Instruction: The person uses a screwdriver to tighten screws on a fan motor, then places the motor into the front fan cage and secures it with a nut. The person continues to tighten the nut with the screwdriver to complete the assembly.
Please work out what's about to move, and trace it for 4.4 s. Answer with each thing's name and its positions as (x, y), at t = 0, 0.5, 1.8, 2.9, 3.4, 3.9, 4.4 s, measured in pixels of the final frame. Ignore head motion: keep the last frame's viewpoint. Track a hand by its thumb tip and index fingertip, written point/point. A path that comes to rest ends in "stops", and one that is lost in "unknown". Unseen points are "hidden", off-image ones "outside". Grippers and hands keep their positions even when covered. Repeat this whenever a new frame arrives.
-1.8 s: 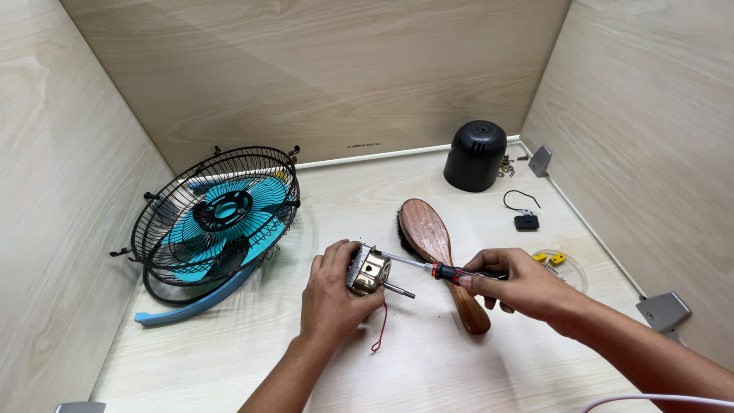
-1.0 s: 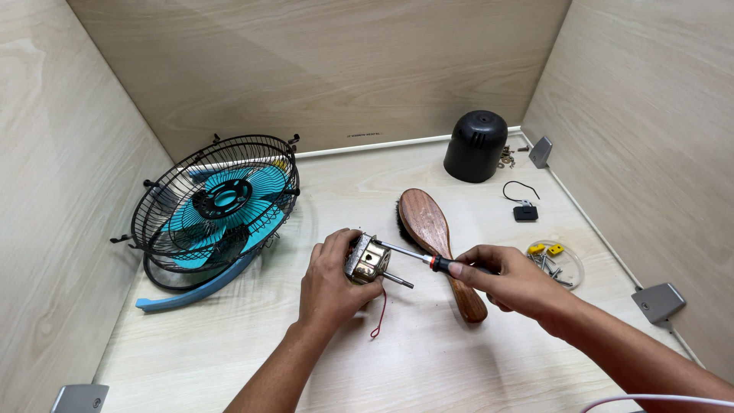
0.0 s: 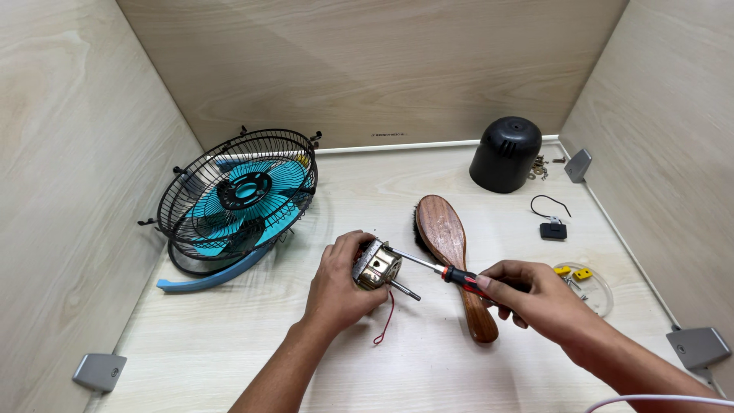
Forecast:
left hand: (382, 296)/(370, 244) (397, 284)/(369, 248) (393, 274)/(368, 239) stops
right hand: (475, 282)/(483, 292) (475, 303)/(480, 294) (471, 274)/(481, 271) (466, 296)/(471, 273) (470, 284)/(476, 285) (474, 285)/(477, 282) (474, 280)/(477, 283)

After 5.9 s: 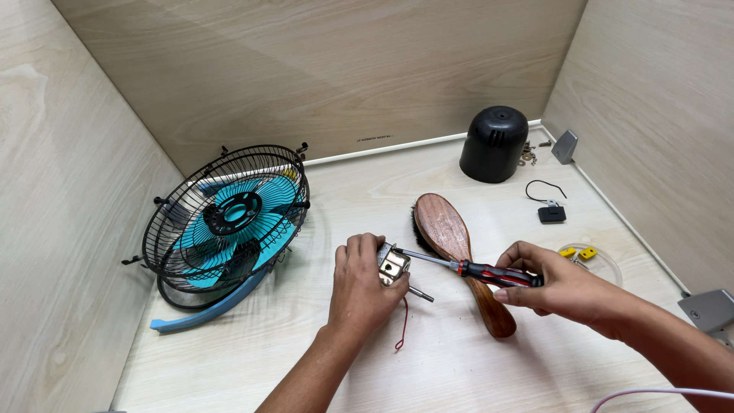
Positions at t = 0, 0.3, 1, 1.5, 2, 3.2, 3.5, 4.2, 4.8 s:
metal fan motor: (391, 266) (391, 266) (391, 266) (390, 265) (390, 264) (386, 261) (386, 261) (374, 277) (378, 258)
red and black screwdriver: (462, 268) (464, 268) (463, 272) (465, 268) (460, 268) (457, 271) (456, 271) (479, 272) (471, 274)
left hand: (406, 284)/(380, 245) (406, 283)/(380, 245) (404, 284)/(381, 246) (405, 283)/(382, 246) (404, 281)/(377, 239) (403, 275)/(382, 237) (402, 275)/(381, 236) (394, 267)/(371, 255) (397, 279)/(358, 240)
right hand: (488, 291)/(497, 275) (491, 269)/(493, 283) (490, 268)/(495, 291) (489, 279)/(492, 281) (483, 288)/(488, 279) (479, 291)/(480, 280) (478, 279)/(480, 288) (497, 292)/(499, 287) (486, 295)/(491, 289)

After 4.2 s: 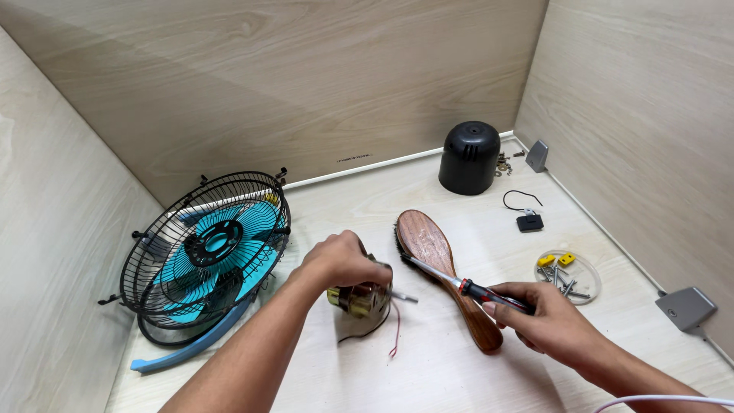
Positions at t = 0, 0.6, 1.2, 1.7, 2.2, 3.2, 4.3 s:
metal fan motor: (362, 296) (365, 277) (369, 284) stops
red and black screwdriver: (466, 287) (457, 288) (441, 287) (438, 286) (439, 282) (439, 276) (437, 274)
left hand: (381, 285)/(359, 274) (384, 297)/(345, 259) (379, 317)/(349, 258) stops
right hand: (483, 306)/(487, 300) (473, 309)/(479, 303) (463, 312)/(469, 297) (461, 305)/(466, 293) (464, 286)/(470, 290) (465, 272)/(473, 291) (469, 275)/(472, 282)

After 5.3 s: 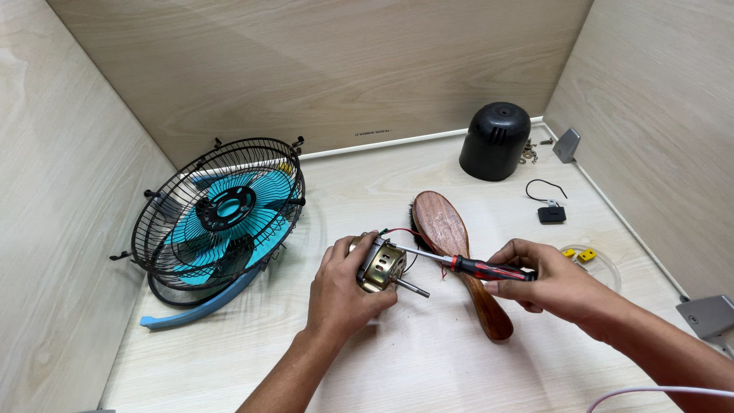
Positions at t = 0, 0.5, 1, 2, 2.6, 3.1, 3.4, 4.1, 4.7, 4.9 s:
right hand: (481, 288)/(490, 274) (477, 290)/(488, 272) (479, 277)/(492, 272) (488, 265)/(486, 286) (491, 260)/(487, 277) (493, 260)/(493, 272) (488, 282)/(498, 267) (489, 276)/(504, 268) (489, 286)/(500, 268) (490, 277)/(500, 272)

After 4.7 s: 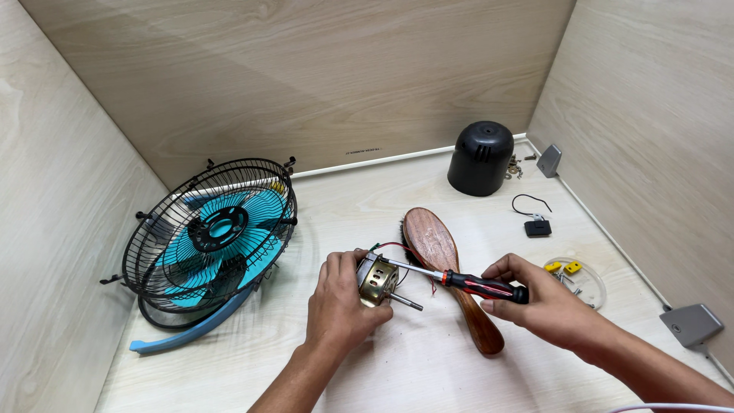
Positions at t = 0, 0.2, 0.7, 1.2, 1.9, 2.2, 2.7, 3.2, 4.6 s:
left hand: (385, 317)/(358, 256) (385, 317)/(359, 256) (386, 315)/(359, 256) (385, 316)/(359, 257) (385, 314)/(362, 255) (387, 313)/(360, 258) (392, 291)/(359, 258) stops
right hand: (478, 303)/(488, 284) (479, 294)/(488, 288) (468, 304)/(475, 283) (473, 289)/(477, 297) (472, 295)/(475, 293) (471, 293)/(475, 288) (467, 301)/(470, 282) (465, 302)/(470, 289) (456, 299)/(457, 293)

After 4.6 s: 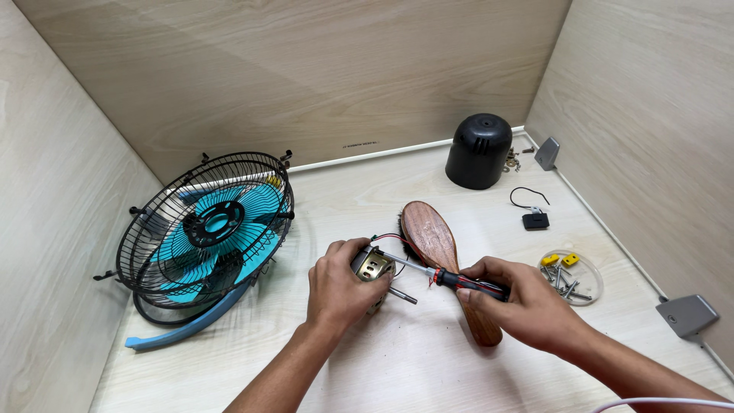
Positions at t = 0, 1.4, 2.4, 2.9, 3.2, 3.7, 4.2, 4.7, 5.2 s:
metal fan motor: (372, 272) (368, 271) (364, 279) (364, 278) (362, 268) stops
red and black screwdriver: (439, 276) (431, 274) (456, 277) (463, 276) (471, 270) (492, 256) (497, 260) (483, 268) (480, 275)
left hand: (385, 280)/(363, 247) (382, 278)/(359, 239) (381, 275)/(349, 257) (378, 276)/(352, 261) (373, 257)/(352, 257) (357, 235)/(360, 252) (340, 234)/(354, 256) (346, 241)/(348, 274) (338, 253)/(342, 277)
right hand: (453, 290)/(454, 285) (447, 293)/(449, 285) (467, 294)/(477, 288) (474, 290)/(482, 284) (483, 292)/(491, 282) (506, 276)/(513, 277) (506, 280)/(519, 280) (491, 289)/(505, 282) (467, 302)/(483, 269)

